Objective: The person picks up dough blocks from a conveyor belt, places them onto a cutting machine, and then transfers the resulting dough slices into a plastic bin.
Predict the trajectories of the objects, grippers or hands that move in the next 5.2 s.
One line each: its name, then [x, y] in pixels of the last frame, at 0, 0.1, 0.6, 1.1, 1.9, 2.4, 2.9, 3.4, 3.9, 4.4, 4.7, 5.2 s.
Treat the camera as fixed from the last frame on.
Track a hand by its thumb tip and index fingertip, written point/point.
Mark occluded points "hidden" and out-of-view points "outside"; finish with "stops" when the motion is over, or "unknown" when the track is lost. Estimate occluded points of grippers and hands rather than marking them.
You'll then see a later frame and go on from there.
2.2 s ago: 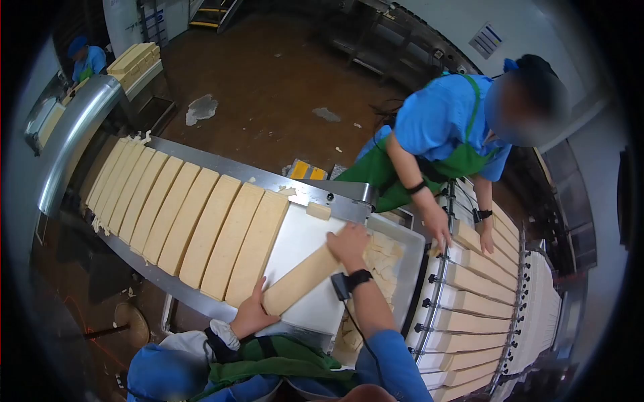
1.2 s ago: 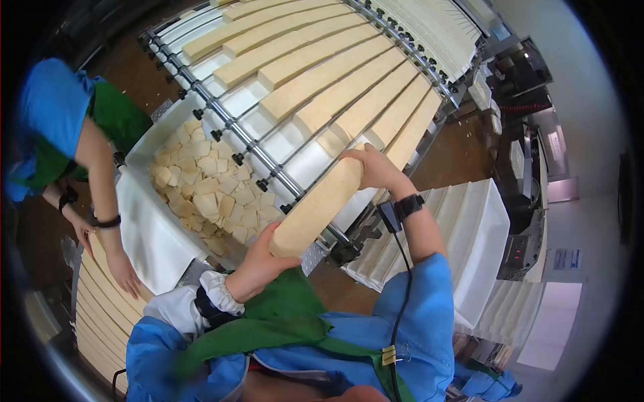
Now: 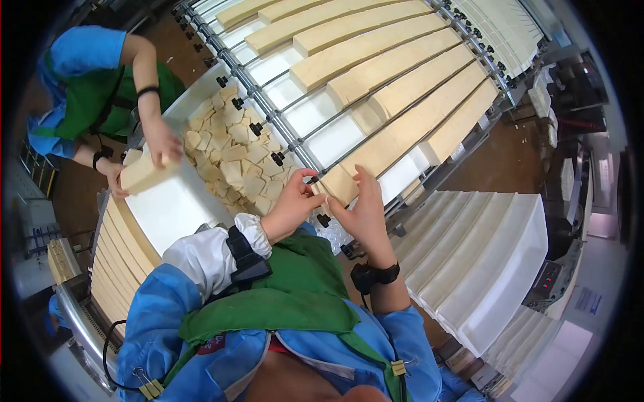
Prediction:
long pale dough block: [372, 158] [375, 156] [385, 141] stops
long pale dough block: [131, 239] [131, 239] [131, 239] [131, 239] [131, 239] [144, 231] [165, 204] [194, 187] [370, 213] [406, 178] [413, 174] [392, 169]
small square dough slices: [321, 197] [321, 198] [236, 181] hidden hidden hidden hidden hidden hidden hidden hidden hidden
small square dough slices: hidden hidden hidden hidden hidden hidden hidden hidden hidden hidden [355, 212] [239, 178]
left hand: [324, 197]/[318, 175] [320, 198]/[317, 174] [230, 187]/[219, 161] [189, 205]/[179, 186] [171, 265]/[158, 259] [162, 269]/[155, 258] [168, 254]/[150, 236] [177, 227]/[162, 206] [336, 266]/[332, 228] [368, 220]/[355, 199] [359, 221]/[353, 201] [199, 201]/[188, 186]
right hand: [335, 199]/[356, 170] [333, 196]/[352, 164] [334, 146]/[349, 114] [311, 108]/[335, 80] [139, 201]/[129, 184] [116, 212]/[110, 199] [153, 169]/[153, 143] [220, 174]/[203, 148] [415, 191]/[405, 163] [402, 196]/[397, 171] [369, 219]/[363, 203] [336, 212]/[328, 194]

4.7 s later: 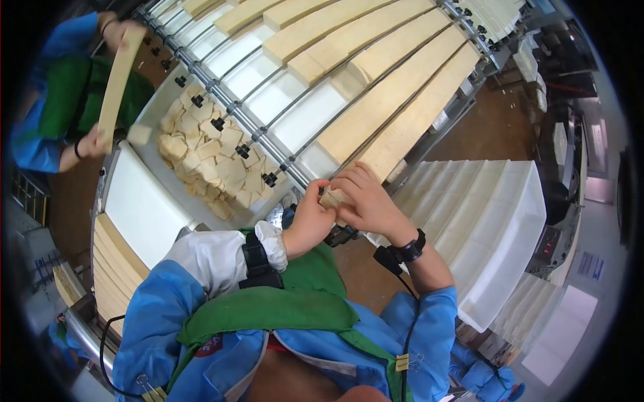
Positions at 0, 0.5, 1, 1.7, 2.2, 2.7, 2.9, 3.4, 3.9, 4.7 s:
long pale dough block: [387, 151] [363, 148] [363, 148] [363, 148] [363, 148] [363, 148] [363, 148] [363, 148] [363, 148] hidden
long pale dough block: [119, 253] [119, 253] [119, 253] [130, 250] [139, 221] [160, 179] [175, 101] [217, 50] [209, 51] [254, 26]
small square dough slices: [330, 198] [206, 177] hidden hidden hidden hidden hidden hidden hidden hidden
small square dough slices: hidden hidden hidden hidden hidden hidden hidden hidden [171, 92] [158, 167]
left hand: [336, 207]/[327, 185] [171, 207]/[160, 194] [156, 286]/[145, 283] [143, 285]/[139, 276] [150, 272]/[131, 255] [151, 223]/[132, 208] [149, 153]/[126, 138] [178, 70]/[164, 69] [169, 97]/[159, 83] [153, 173]/[141, 158]
right hand: [343, 205]/[335, 189] [308, 201]/[295, 183] [119, 245]/[109, 238] [100, 237]/[95, 221] [126, 205]/[131, 168] [174, 150]/[155, 132] [212, 67]/[193, 43] [229, 32]/[239, 22] [176, 78]/[192, 46] [244, 78]/[265, 36]

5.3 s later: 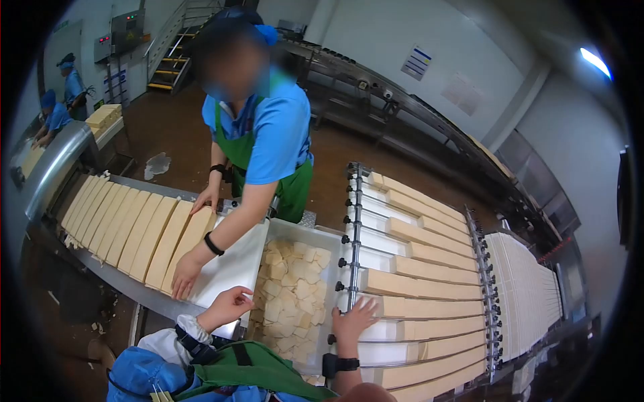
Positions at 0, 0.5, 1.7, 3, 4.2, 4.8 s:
long pale dough block: [168, 244] [168, 244] [190, 255] [360, 354] [390, 350] hidden
long pale dough block: [139, 233] [139, 233] [139, 233] [139, 233] [139, 233] [172, 248]
left hand: [252, 305]/[251, 296] [197, 290]/[199, 283] [171, 286]/[171, 272] [336, 359]/[339, 340] [310, 308]/[308, 282] [160, 290]/[147, 274]
right hand: [335, 310]/[364, 297] [253, 287]/[261, 270] [189, 217]/[204, 208] [396, 346]/[407, 342] [356, 352]/[380, 336] [176, 257]/[176, 238]

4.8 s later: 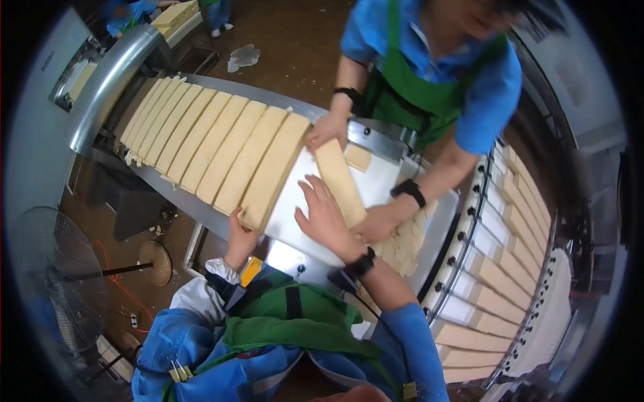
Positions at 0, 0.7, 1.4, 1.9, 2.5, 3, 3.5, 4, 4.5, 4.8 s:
long pale dough block: [275, 171] [276, 184] [328, 229] [445, 306] [473, 322] [474, 323] [496, 308] [492, 305] [497, 310] [497, 310]
small square dough slices: hidden hidden hidden hidden hidden [444, 302] [423, 276] hidden hidden hidden
left hand: [258, 231]/[240, 209] [260, 225]/[250, 202] [283, 232]/[291, 204] [413, 304]/[432, 280] [454, 316]/[460, 292] [438, 308]/[452, 292] [414, 290]/[422, 263] [387, 282]/[387, 262] [372, 276]/[372, 258] [363, 273]/[366, 258]
right hand: [299, 209]/[303, 183] [281, 128]/[296, 118] [355, 252]/[372, 223] [460, 322]/[476, 308] [464, 326]/[469, 327] [450, 313]/[471, 311] [477, 295]/[493, 291] [469, 290]/[493, 293] [441, 309]/[464, 312] [442, 314]/[469, 315]

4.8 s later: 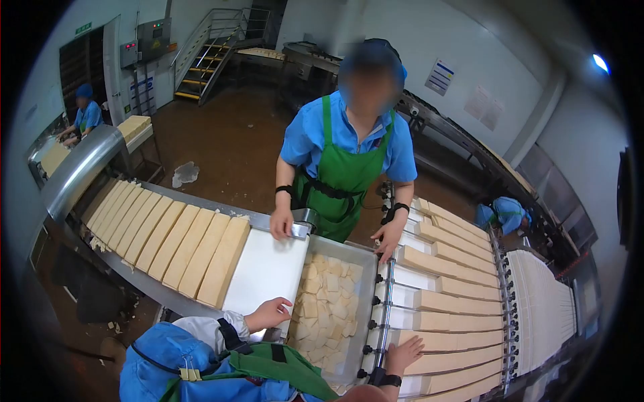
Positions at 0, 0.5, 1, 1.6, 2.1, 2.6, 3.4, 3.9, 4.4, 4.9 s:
long pale dough block: [204, 254] [204, 254] [204, 254] [204, 255] [221, 259] [252, 285] [400, 391] [429, 391] [437, 387] [457, 379]
small square dough slices: hidden hidden hidden hidden hidden hidden hidden hidden [362, 390] [382, 369]
left hand: [289, 316]/[290, 307] [256, 314]/[257, 304] [185, 292]/[168, 276] [199, 300]/[192, 279] [214, 303]/[208, 283] [221, 301]/[222, 279] outside/[363, 385] [374, 395]/[373, 373] [362, 394]/[379, 376] [382, 371]/[395, 350]
right hand: [391, 346]/[419, 336] [366, 322]/[387, 311] [222, 283]/[221, 261] [212, 233]/[222, 219] [238, 235]/[254, 227] [277, 300]/[286, 282] [402, 399]/[410, 380] [387, 401]/[397, 399] [369, 398]/[399, 384] [387, 375]/[417, 357]

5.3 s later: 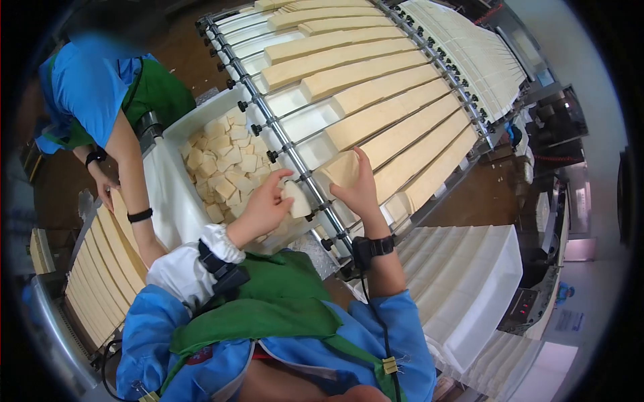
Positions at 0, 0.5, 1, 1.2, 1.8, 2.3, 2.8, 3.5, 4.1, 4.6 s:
long pale dough block: [113, 253] [113, 253] [113, 253] [113, 253] [144, 224] [147, 219] [185, 210] [289, 113] [301, 111] [311, 101]
small square dough slices: [296, 199] [238, 184] hidden hidden hidden hidden hidden hidden hidden hidden
left hand: [290, 201]/[292, 172] [234, 200]/[224, 176] [185, 226]/[176, 216] [176, 244]/[166, 239] [169, 259]/[155, 252] [172, 253]/[154, 242] [177, 241]/[161, 224] [262, 139]/[247, 110] [264, 124]/[256, 115] [267, 132]/[264, 118]
right hand: [332, 184]/[354, 149] [326, 181]/[356, 152] [329, 165]/[357, 142] [327, 148]/[342, 119] [131, 204]/[124, 188] [133, 192]/[133, 174] [207, 203]/[196, 175] [321, 115]/[322, 92] [292, 120]/[307, 116] [283, 130]/[306, 98]

